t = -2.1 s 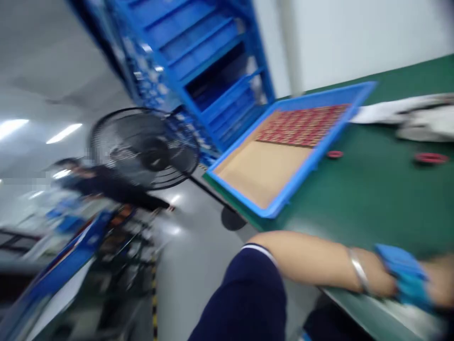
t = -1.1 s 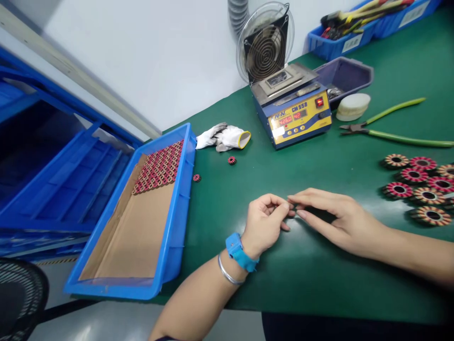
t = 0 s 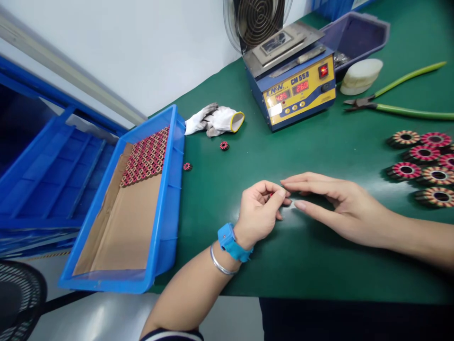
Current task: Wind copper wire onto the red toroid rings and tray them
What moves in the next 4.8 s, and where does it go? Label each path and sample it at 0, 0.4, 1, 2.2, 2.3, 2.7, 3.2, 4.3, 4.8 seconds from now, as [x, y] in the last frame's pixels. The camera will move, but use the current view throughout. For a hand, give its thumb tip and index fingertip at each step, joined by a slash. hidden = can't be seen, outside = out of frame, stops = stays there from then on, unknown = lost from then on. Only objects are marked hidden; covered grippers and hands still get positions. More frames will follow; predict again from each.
red wound toroid ring: hidden hidden hidden hidden hidden [282, 213] [274, 208] [273, 206] [277, 210]
left hand: [293, 189]/[285, 195] [294, 191]/[287, 198] [299, 201]/[291, 205] [296, 201]/[292, 209] [297, 203]/[294, 210] [299, 209]/[298, 219] [301, 206]/[297, 213] [300, 203]/[293, 209] [302, 211]/[299, 216]
right hand: [296, 201]/[279, 192] [300, 195]/[289, 194] [301, 199]/[297, 203] [305, 205]/[297, 206] [303, 207]/[299, 207] [302, 201]/[307, 212] [307, 207]/[298, 208] [309, 203]/[301, 204] [310, 212]/[304, 214]

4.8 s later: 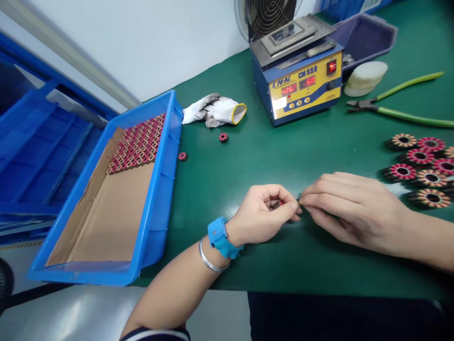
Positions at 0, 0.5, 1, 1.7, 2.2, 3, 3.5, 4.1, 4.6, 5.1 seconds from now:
red wound toroid ring: [275, 204] [276, 204] [275, 204] [274, 205] [275, 205] [273, 204] [289, 217] hidden hidden hidden
left hand: [301, 205]/[297, 210] [303, 207]/[296, 210] [300, 214]/[300, 224] [305, 202]/[296, 209] [302, 206]/[295, 213] [304, 210]/[296, 214] [303, 218]/[298, 224] [300, 224]/[299, 231] [298, 216]/[307, 224] [294, 214]/[311, 220]
right hand: [309, 207]/[303, 209] [310, 206]/[301, 204] [298, 207]/[317, 221] [309, 206]/[302, 202] [306, 204]/[297, 204] [310, 207]/[303, 208] [307, 209]/[314, 221] [299, 208]/[315, 224] [302, 207]/[309, 220] [301, 204]/[307, 215]

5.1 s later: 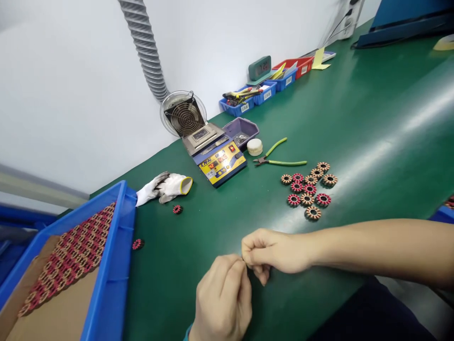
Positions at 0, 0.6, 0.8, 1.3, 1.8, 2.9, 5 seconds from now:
red wound toroid ring: hidden [229, 268] [219, 258] [231, 251] [239, 242] [237, 242] [289, 207]
left hand: [241, 271]/[251, 272] [244, 257]/[245, 271] [234, 245]/[235, 255] [227, 249]/[225, 233] [235, 247]/[233, 234] [234, 253]/[230, 232] [185, 210]/[173, 211]
right hand: [246, 257]/[251, 266] [244, 259]/[252, 266] [244, 225]/[251, 237] [234, 250]/[238, 256] [235, 239]/[246, 242] [242, 231]/[248, 227] unknown

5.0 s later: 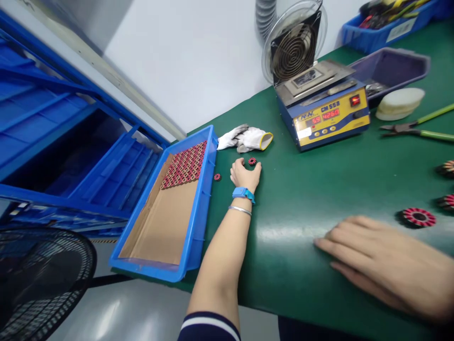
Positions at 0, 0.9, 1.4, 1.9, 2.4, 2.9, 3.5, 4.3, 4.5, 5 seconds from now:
red wound toroid ring: [253, 161] [319, 211] [323, 214] [321, 211] [317, 207] [319, 211] [322, 212] [322, 211] stops
left hand: [259, 163]/[246, 161] [332, 223]/[319, 204] [338, 231]/[326, 213] [338, 231]/[318, 207] [332, 220]/[314, 204] [338, 228]/[316, 206] [331, 221]/[321, 210] [333, 224]/[318, 198] [330, 226]/[319, 205] [334, 223]/[311, 204]

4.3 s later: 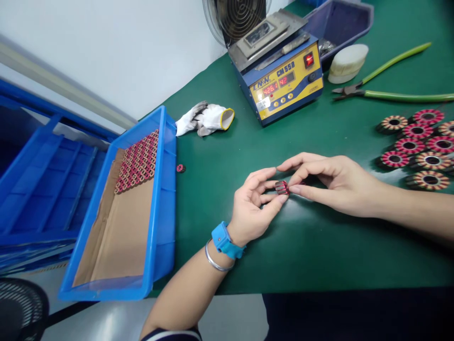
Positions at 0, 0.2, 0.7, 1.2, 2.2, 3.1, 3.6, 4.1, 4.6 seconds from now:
left hand: [293, 199]/[279, 175] [291, 201]/[281, 182] [294, 198]/[274, 181] [299, 204]/[281, 183] [287, 194]/[282, 186] [295, 201]/[280, 178] [296, 202]/[283, 184] [297, 199]/[276, 185] [301, 204]/[282, 188]
right hand: [289, 191]/[290, 191] [289, 192]/[291, 191] [296, 209]/[298, 212] [288, 191]/[289, 196] [297, 178]/[310, 187] [286, 190]/[288, 192] [287, 191]/[290, 193] [296, 198]/[292, 193] [291, 189]/[294, 194]

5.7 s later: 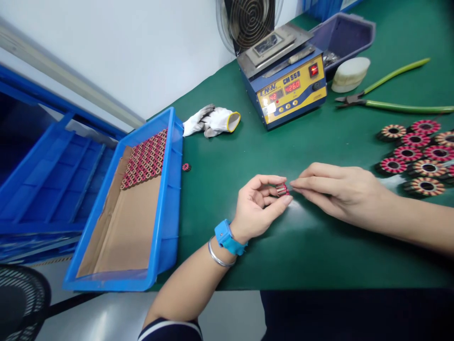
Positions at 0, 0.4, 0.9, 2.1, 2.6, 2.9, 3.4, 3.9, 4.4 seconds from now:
red wound toroid ring: [282, 190] [282, 197] [278, 205] [265, 197] [264, 196] [263, 195] [280, 208] [271, 205] [269, 205]
left hand: [300, 203]/[283, 184] [298, 205]/[292, 190] [296, 214]/[293, 209] [288, 189]/[281, 196] [288, 186]/[279, 194] [289, 185]/[279, 194] [292, 203]/[289, 211] [292, 202]/[288, 209] [291, 200]/[287, 208]
right hand: [300, 189]/[291, 189] [303, 198]/[297, 201] [304, 204]/[298, 206] [297, 183]/[295, 186] [293, 194]/[282, 193] [295, 198]/[282, 195] [291, 195]/[306, 210] [296, 201]/[294, 206] [299, 203]/[293, 204]

